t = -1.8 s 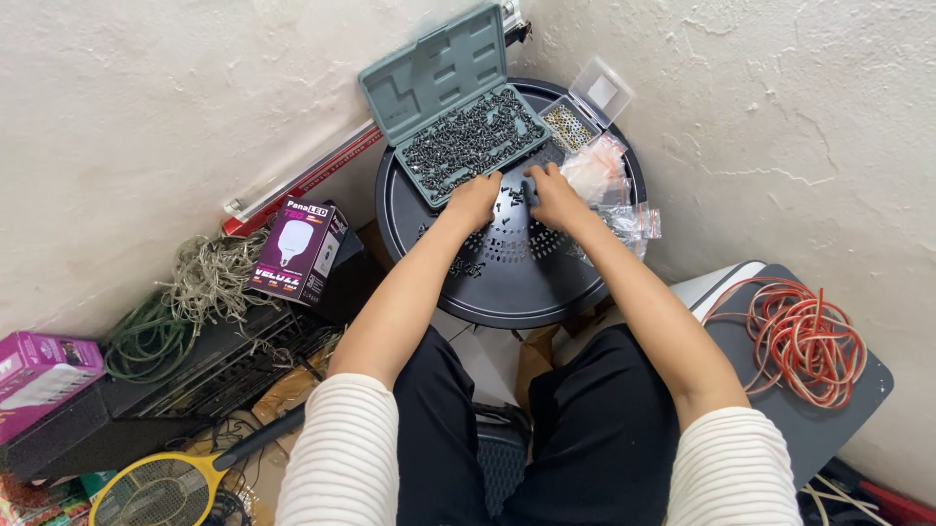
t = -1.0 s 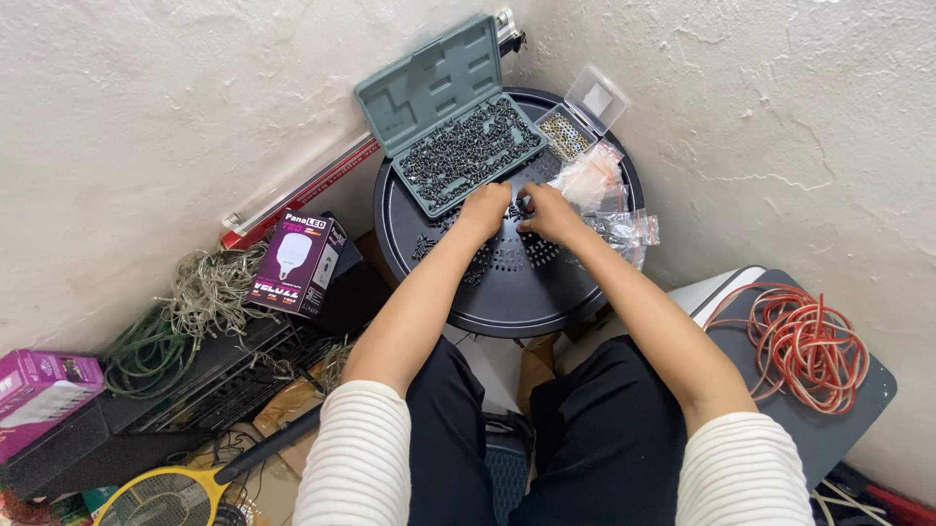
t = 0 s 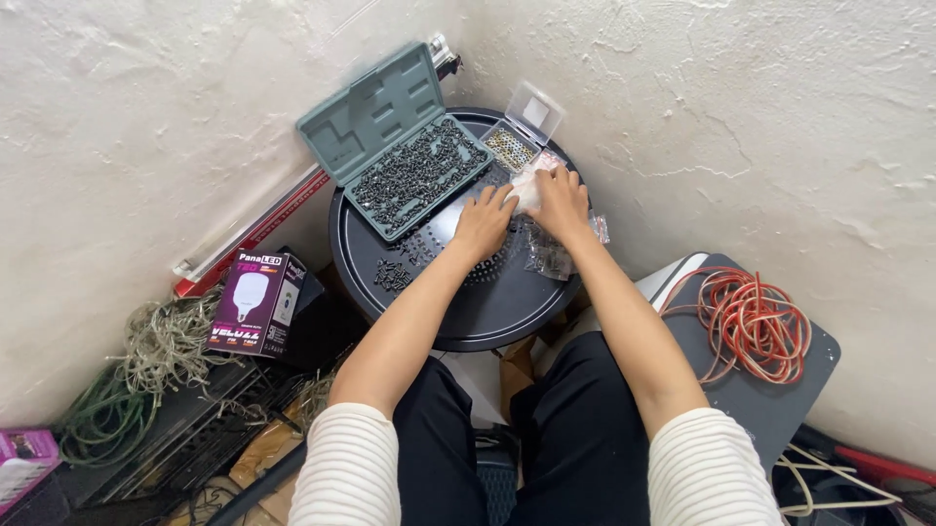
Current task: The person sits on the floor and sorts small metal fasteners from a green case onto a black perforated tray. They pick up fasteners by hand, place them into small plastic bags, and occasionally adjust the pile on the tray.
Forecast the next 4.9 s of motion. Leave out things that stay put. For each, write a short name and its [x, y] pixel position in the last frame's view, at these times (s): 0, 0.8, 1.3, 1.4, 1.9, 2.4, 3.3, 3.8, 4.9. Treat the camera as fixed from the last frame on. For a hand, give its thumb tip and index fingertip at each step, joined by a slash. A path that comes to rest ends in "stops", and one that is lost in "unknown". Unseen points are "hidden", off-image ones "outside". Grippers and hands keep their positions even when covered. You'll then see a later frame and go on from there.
small clear zip bag: [529, 187] [528, 187] [503, 177] [499, 181] [467, 203] [463, 204] [470, 202] stops
left hand: [499, 227]/[513, 198] [492, 227]/[507, 192] [480, 183]/[469, 167] [483, 189]/[481, 182] [456, 204]/[456, 205] [464, 191]/[466, 192] [470, 198]/[464, 202] stops
right hand: [528, 212]/[540, 175] [536, 178]/[539, 168] [531, 166]/[518, 172] [529, 171]/[517, 174] [479, 199]/[483, 177] [466, 204]/[469, 191] [475, 205]/[470, 199] [487, 206]/[482, 204] [470, 207]/[476, 204]

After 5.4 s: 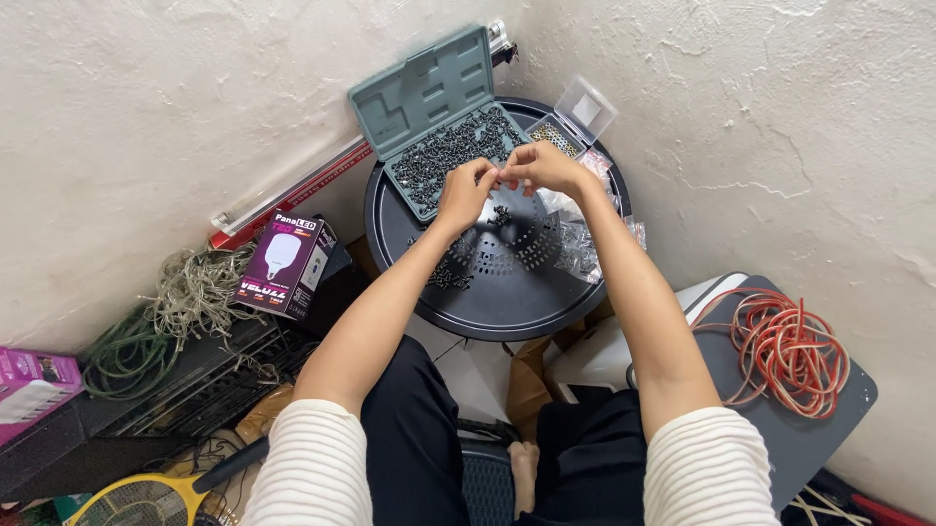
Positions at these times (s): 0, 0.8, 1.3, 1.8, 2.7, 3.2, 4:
small clear zip bag: [496, 184] [490, 173] [506, 164] [503, 168] [491, 180] [489, 179] [480, 182]
left hand: [494, 173]/[499, 183] [486, 166]/[487, 178] [491, 174]/[473, 168] [479, 177]/[478, 170] [500, 187]/[493, 168] [497, 176]/[487, 174] [468, 148]/[499, 160]
right hand: [501, 177]/[507, 179] [505, 176]/[497, 180] [526, 155]/[524, 156] [528, 174]/[522, 169] [505, 175]/[501, 185] [507, 165]/[500, 175] [504, 210]/[504, 205]

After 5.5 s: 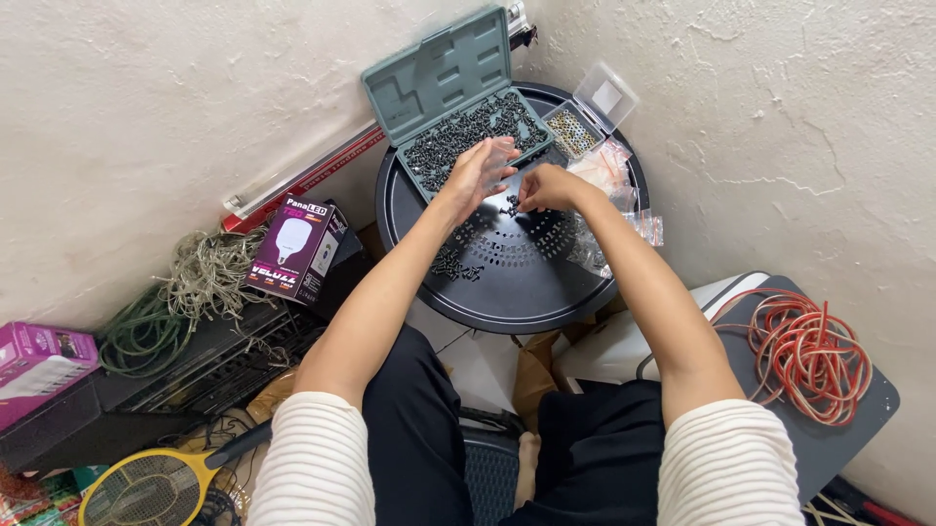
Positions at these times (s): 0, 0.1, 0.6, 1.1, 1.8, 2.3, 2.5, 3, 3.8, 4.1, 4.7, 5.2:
left hand: [489, 135]/[511, 137] [490, 135]/[512, 137] [490, 147]/[508, 147] [493, 159]/[506, 161] [487, 155]/[506, 157] [489, 155]/[506, 158] [489, 155]/[505, 158] [489, 151]/[506, 157] [495, 151]/[506, 151] [492, 151]/[508, 152] [489, 125]/[518, 126] [478, 130]/[501, 134]
right hand: [523, 213]/[522, 204] [521, 216]/[520, 206] [527, 203]/[526, 203] [517, 157]/[520, 153] [524, 189]/[523, 181] [506, 200]/[517, 193] [512, 196]/[520, 190] [515, 193]/[520, 190] [522, 142]/[520, 142] [519, 140]/[517, 142] [523, 212]/[522, 202] [529, 209]/[525, 201]

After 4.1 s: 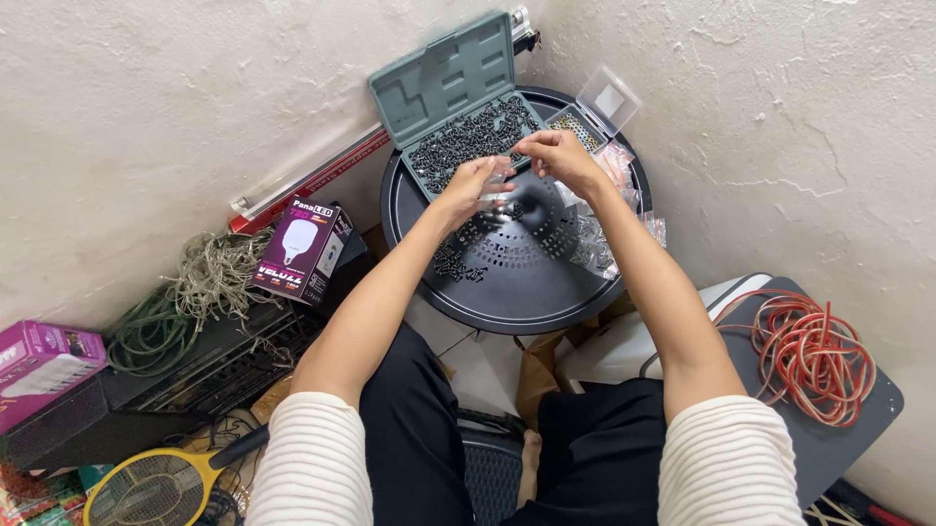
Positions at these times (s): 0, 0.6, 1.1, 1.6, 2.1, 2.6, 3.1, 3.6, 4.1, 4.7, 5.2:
small clear zip bag: [496, 178] [500, 165] [488, 168] [497, 176] [494, 173] [496, 174] [496, 175] [496, 170] [501, 161] [545, 151] [531, 144]
left hand: [492, 156]/[508, 157] [489, 130]/[518, 131] [479, 135]/[501, 140] [487, 143]/[508, 147] [485, 143]/[507, 149] [486, 145]/[508, 152] [487, 143]/[509, 150] [488, 138]/[511, 144] [492, 129]/[517, 132] [532, 119]/[559, 122] [519, 114]/[544, 117]
right hand: [519, 145]/[517, 146] [523, 217]/[522, 207] [529, 214]/[525, 205] [511, 207]/[518, 203] [517, 158]/[516, 156] [515, 143]/[515, 141] [516, 210]/[515, 201] [501, 225]/[501, 215] [499, 202]/[508, 212] [480, 184]/[487, 183] [493, 196]/[497, 194]

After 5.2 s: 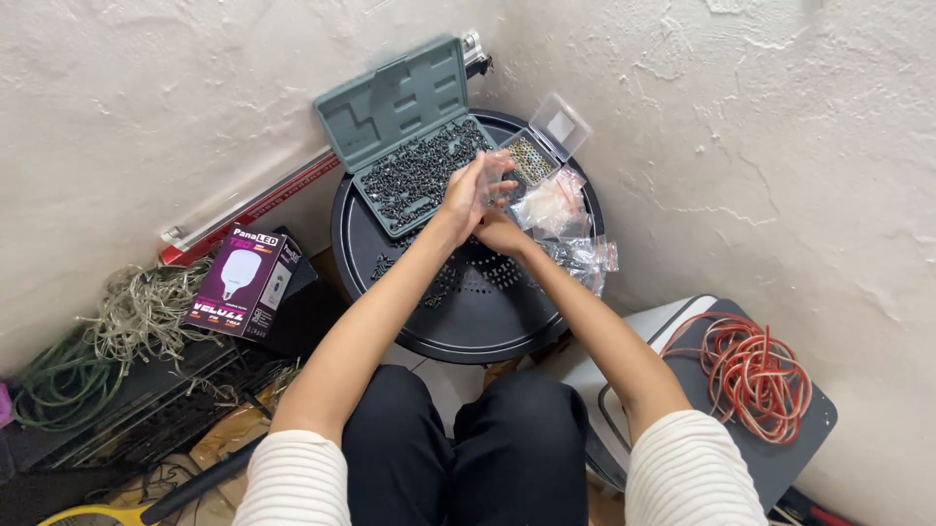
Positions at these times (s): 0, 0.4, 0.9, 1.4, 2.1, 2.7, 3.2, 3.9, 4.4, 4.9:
small clear zip bag: [494, 178] [483, 203] [481, 200] [478, 198] [471, 183] [481, 196] [487, 194] [474, 195] [475, 207] [504, 199]
left hand: [482, 148]/[506, 151] [470, 172]/[498, 176] [468, 173]/[492, 172] [464, 170]/[488, 169] [455, 155]/[481, 156] [480, 164]/[502, 171] [487, 165]/[508, 170] [473, 163]/[494, 169] [473, 180]/[491, 187] [507, 170]/[526, 181]
right hand: [455, 228]/[459, 223] [469, 215]/[467, 204] [474, 234]/[469, 221] [484, 216]/[486, 216] [490, 234]/[492, 230] [484, 232]/[488, 229] [488, 235]/[491, 229] [493, 240]/[498, 237] stops

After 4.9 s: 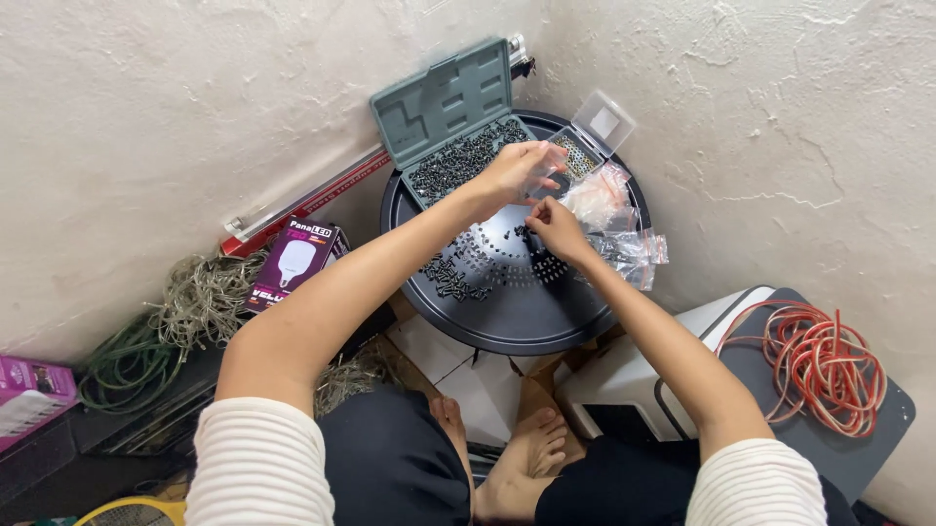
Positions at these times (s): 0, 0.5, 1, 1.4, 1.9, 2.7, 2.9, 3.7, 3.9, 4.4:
small clear zip bag: [541, 169] [519, 194] [524, 200] [559, 185] [557, 188] [530, 220] [518, 219] [513, 223] [513, 228] [527, 236]
left hand: [545, 140]/[563, 153] [518, 160]/[533, 168] [522, 170]/[537, 180] [561, 159]/[574, 167] [557, 166]/[576, 171] [522, 194]/[544, 192] [506, 194]/[529, 193] [498, 202]/[523, 195] [503, 206]/[527, 201] [521, 216]/[542, 216]
right hand: [526, 223]/[533, 219] [526, 220]/[531, 216] [532, 224]/[536, 221] [535, 237]/[537, 240] [555, 248]/[562, 245] [553, 232]/[558, 229] [550, 214]/[556, 211] [551, 211]/[550, 206] [555, 223]/[556, 214] [543, 218]/[539, 204]

